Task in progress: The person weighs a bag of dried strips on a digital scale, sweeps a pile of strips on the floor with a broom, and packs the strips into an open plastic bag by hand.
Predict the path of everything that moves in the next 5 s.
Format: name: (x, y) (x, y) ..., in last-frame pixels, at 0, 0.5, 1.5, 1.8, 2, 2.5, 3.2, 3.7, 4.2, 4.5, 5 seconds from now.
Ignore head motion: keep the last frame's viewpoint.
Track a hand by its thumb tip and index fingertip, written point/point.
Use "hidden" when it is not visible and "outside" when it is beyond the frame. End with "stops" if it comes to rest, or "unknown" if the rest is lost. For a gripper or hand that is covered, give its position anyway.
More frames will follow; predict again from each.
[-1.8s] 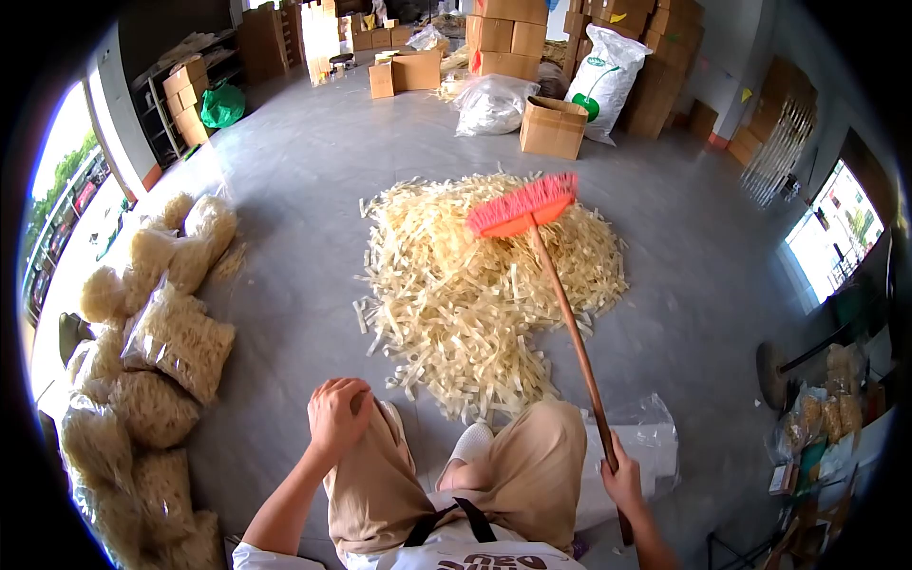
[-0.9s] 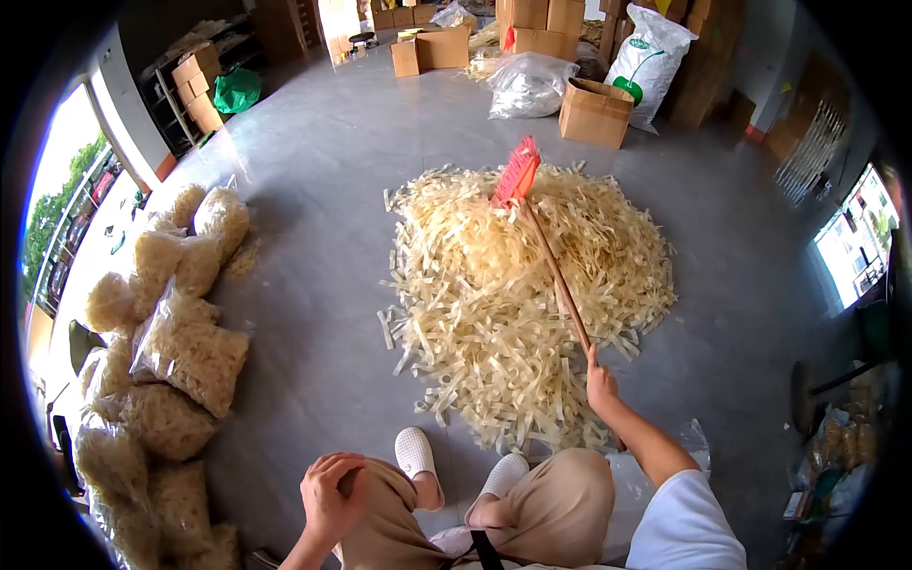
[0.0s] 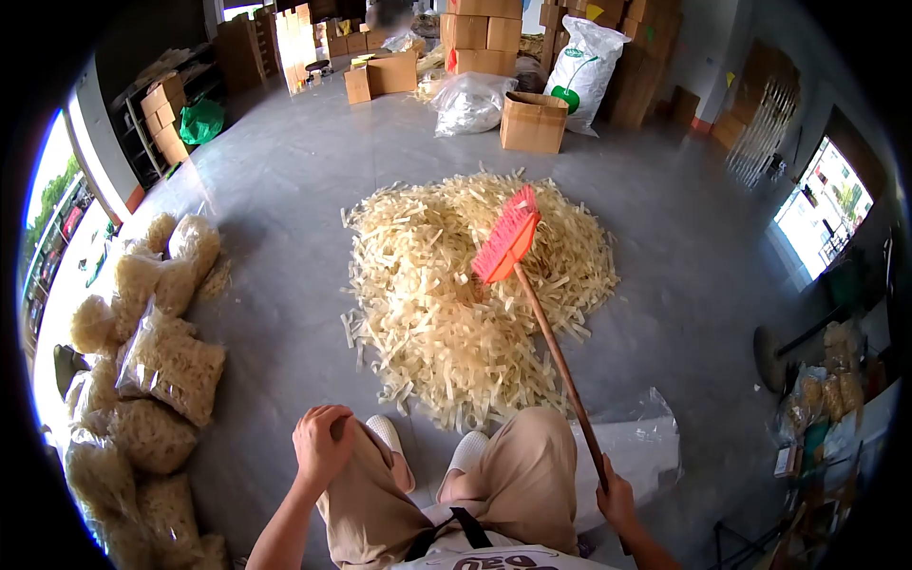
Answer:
red broom with wooden handle: (556, 353) (574, 304) (560, 298) (577, 331) (599, 344) (637, 382) (652, 384) (649, 412) (668, 418) stops
right hand: (602, 487)/(609, 455) (590, 414)/(603, 386) (577, 402)/(585, 367) (596, 450)/(608, 420) (605, 468)/(619, 439) (618, 468)/(632, 445) (631, 418)/(633, 419) (627, 482)/(637, 462) (640, 457)/(650, 444) (614, 480)/(629, 464) (549, 497)/(549, 479)

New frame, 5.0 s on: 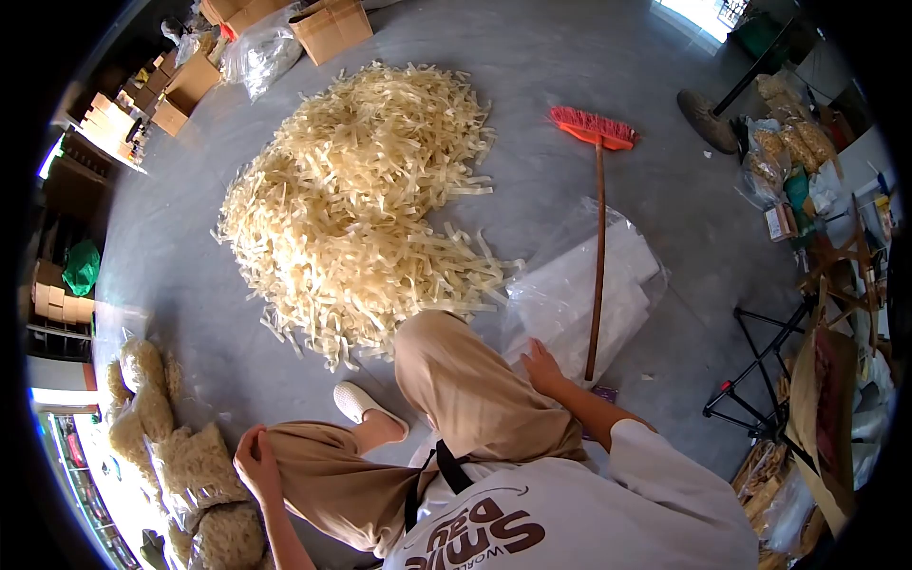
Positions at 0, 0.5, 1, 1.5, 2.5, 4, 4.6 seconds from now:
clear plastic bag: hidden (569, 302) (573, 310) (572, 311) (571, 322) (583, 316) (564, 311)
left hand: (259, 435)/(261, 432) (259, 438)/(261, 435) (258, 441)/(260, 438) (268, 441)/(263, 434) (535, 346)/(537, 348) (519, 328)/(519, 322) (526, 303)/(528, 308)
right hand: (532, 369)/(520, 352) (519, 340)/(511, 340) (602, 290)/(587, 287) (574, 277)/(573, 277) (548, 336)/(551, 321) (663, 319)/(658, 321) (528, 371)/(532, 346)

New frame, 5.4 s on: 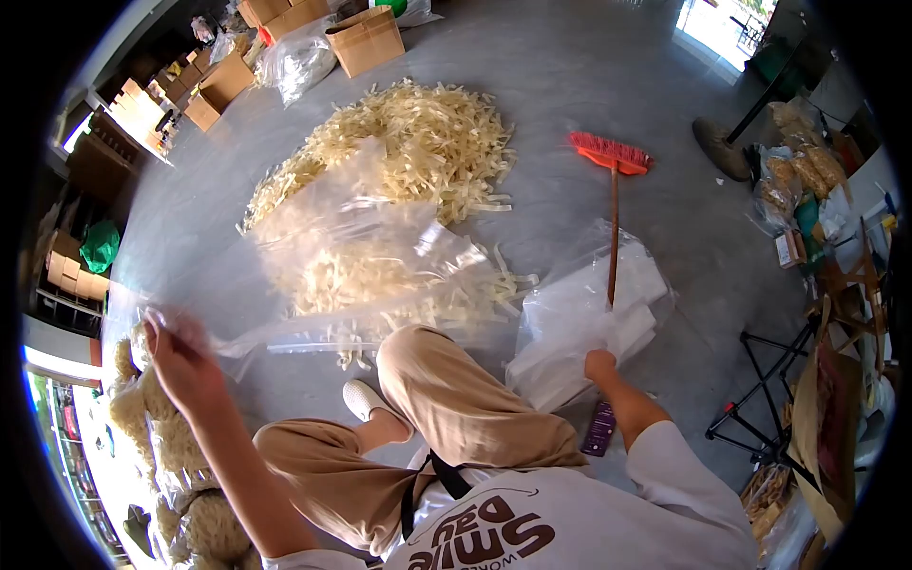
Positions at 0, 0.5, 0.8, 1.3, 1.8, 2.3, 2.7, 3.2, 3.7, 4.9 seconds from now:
clear plastic bag: (349, 271) (190, 365) (186, 360) (145, 330) (216, 402) (191, 426) (270, 371) (322, 420) (313, 413) (362, 404)
left hand: (162, 317)/(157, 308) (147, 399)/(139, 385) (142, 384)/(142, 375) (113, 346)/(113, 337) (75, 445)/(60, 430) unknown
right hand: (590, 366)/(590, 363) (591, 377)/(591, 371) (571, 388)/(570, 381) (484, 330)/(472, 301) (323, 477)/(282, 410) (289, 522)/(268, 491) (382, 298)/(382, 289) (357, 414)/(336, 396) (362, 420)/(361, 414) (418, 308)/(423, 320)

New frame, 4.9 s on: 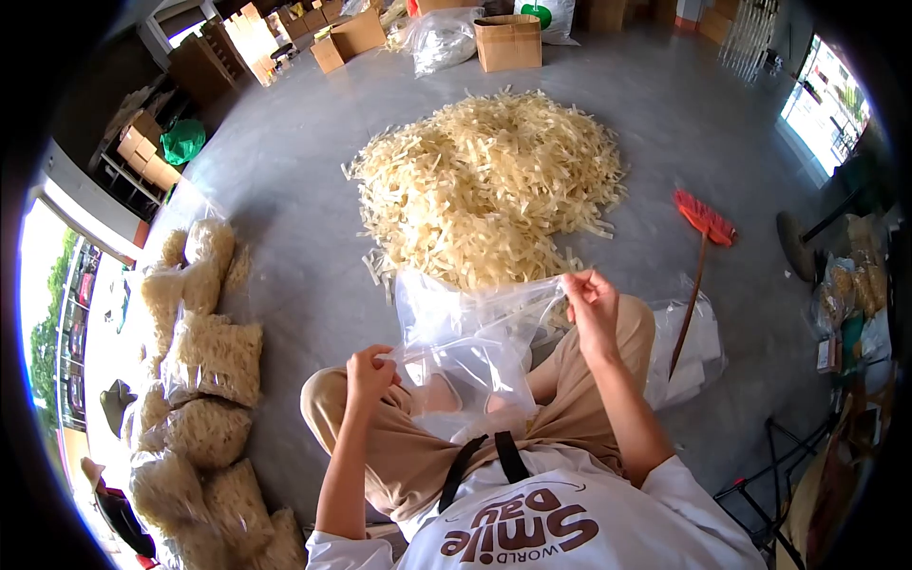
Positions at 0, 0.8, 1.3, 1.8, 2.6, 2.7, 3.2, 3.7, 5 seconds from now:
clear plastic bag: (470, 349) (459, 348) (454, 354) (472, 360) (454, 347) (452, 342) (443, 312) (453, 315) (455, 317)
small handful of pale dried strips: hidden hidden hidden hidden hidden hidden hidden (497, 251) (474, 364)
left hand: (389, 362)/(393, 353) (435, 325)/(440, 315) (450, 345)/(457, 331) (391, 406)/(402, 390) (393, 345)/(396, 345) (387, 350)/(384, 346) (408, 335)/(405, 334) (417, 320)/(427, 318) (420, 278)/(429, 281)
right hand: (566, 274)/(565, 286) (493, 325)/(492, 299) (477, 338)/(468, 296) (519, 298)/(538, 243) (465, 381)/(459, 379) (457, 382)/(456, 381) (453, 320)/(448, 302) (479, 264)/(487, 217) (460, 339)/(469, 343)

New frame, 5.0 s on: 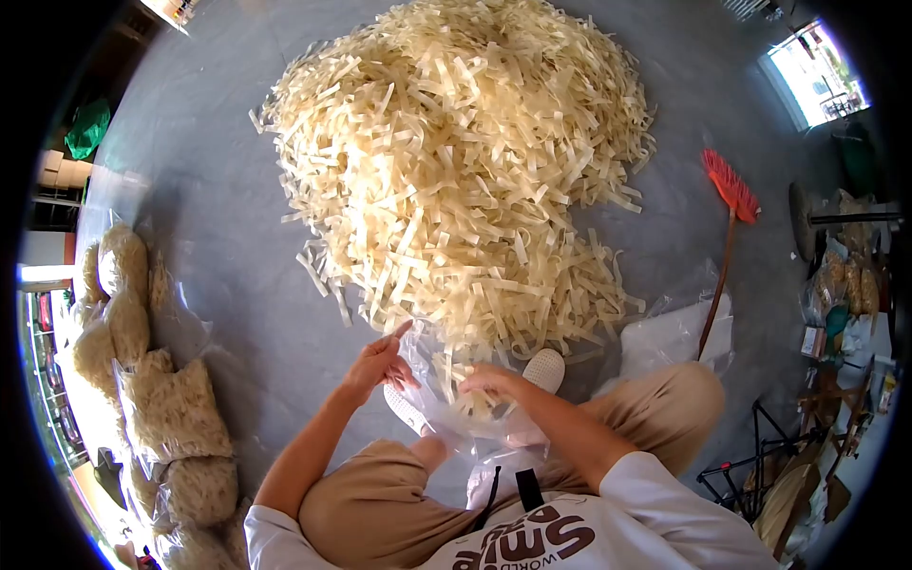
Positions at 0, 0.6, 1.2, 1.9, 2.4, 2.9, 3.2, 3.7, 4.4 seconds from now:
small handful of pale dried strips: (470, 385) (465, 366) (461, 353) (446, 357) (465, 353) (470, 353) (470, 353) hidden hidden
bunch of pale dried strips: hidden hidden hidden hidden hidden hidden (474, 283) (465, 253) (465, 357)
left hand: (396, 338)/(407, 325) (404, 376)/(407, 346) (386, 380)/(376, 394) (385, 377)/(377, 388) (385, 370)/(378, 384) (368, 307)/(351, 319) (380, 294)/(333, 290) (458, 289)/(437, 251) (457, 429)/(455, 382)
right hand: (461, 390)/(466, 375) (462, 375)/(457, 347) (507, 378)/(526, 375) (483, 381)/(462, 371) (551, 376)/(550, 380) (578, 276)/(618, 261) (577, 270)/(620, 268) (472, 268)/(484, 243) (488, 389)/(488, 348)

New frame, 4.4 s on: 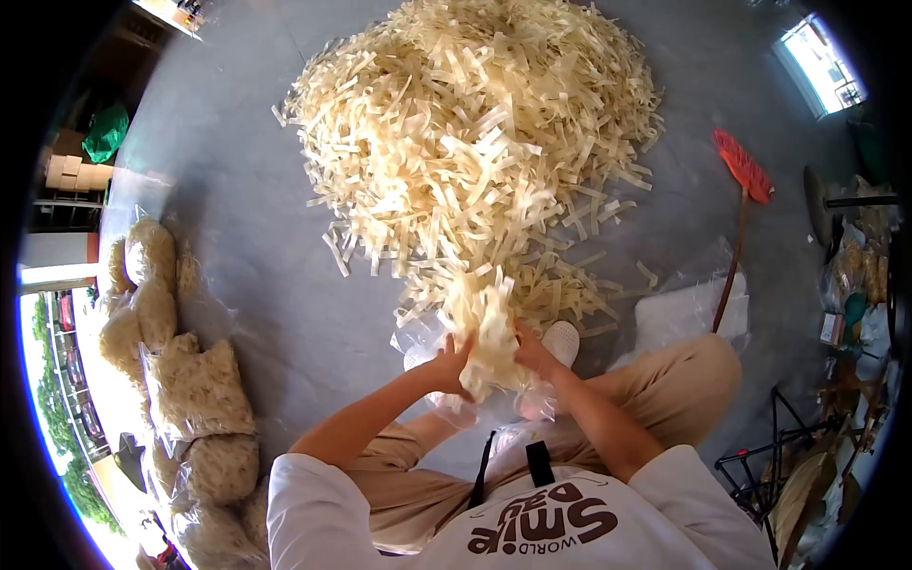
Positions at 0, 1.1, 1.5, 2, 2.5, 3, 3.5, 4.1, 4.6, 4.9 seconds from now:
clear plastic bag: (470, 373) (465, 359) (473, 349) (469, 355) (481, 363) stops
bunch of pale dried strips: (482, 328) (472, 337) (478, 332) (477, 346) (487, 355) (487, 355) (487, 355) hidden hidden hidden
bunch of pale dried strips: hidden hidden hidden hidden (490, 283) (496, 260) (523, 253) (480, 353) stops
large bunch of pale dried strips: hidden hidden hidden hidden hidden hidden hidden hidden (453, 198) (447, 177)
left hand: (471, 395)/(471, 351) (375, 346)/(385, 345) (380, 344)/(385, 345) (399, 348)/(394, 348) (411, 297)/(378, 283) (479, 295)/(474, 246) (510, 306)/(517, 250) (425, 330)/(422, 310) (382, 256)/(338, 235) (402, 207)/(360, 198)
right hand: (501, 355)/(503, 317) (515, 367)/(520, 348) (527, 368)/(540, 337) (531, 388)/(531, 369) (578, 270)/(603, 270) (488, 276)/(513, 255) (510, 296)/(524, 253) (534, 357)/(532, 339) (539, 200)/(581, 166) (489, 169)/(524, 122)

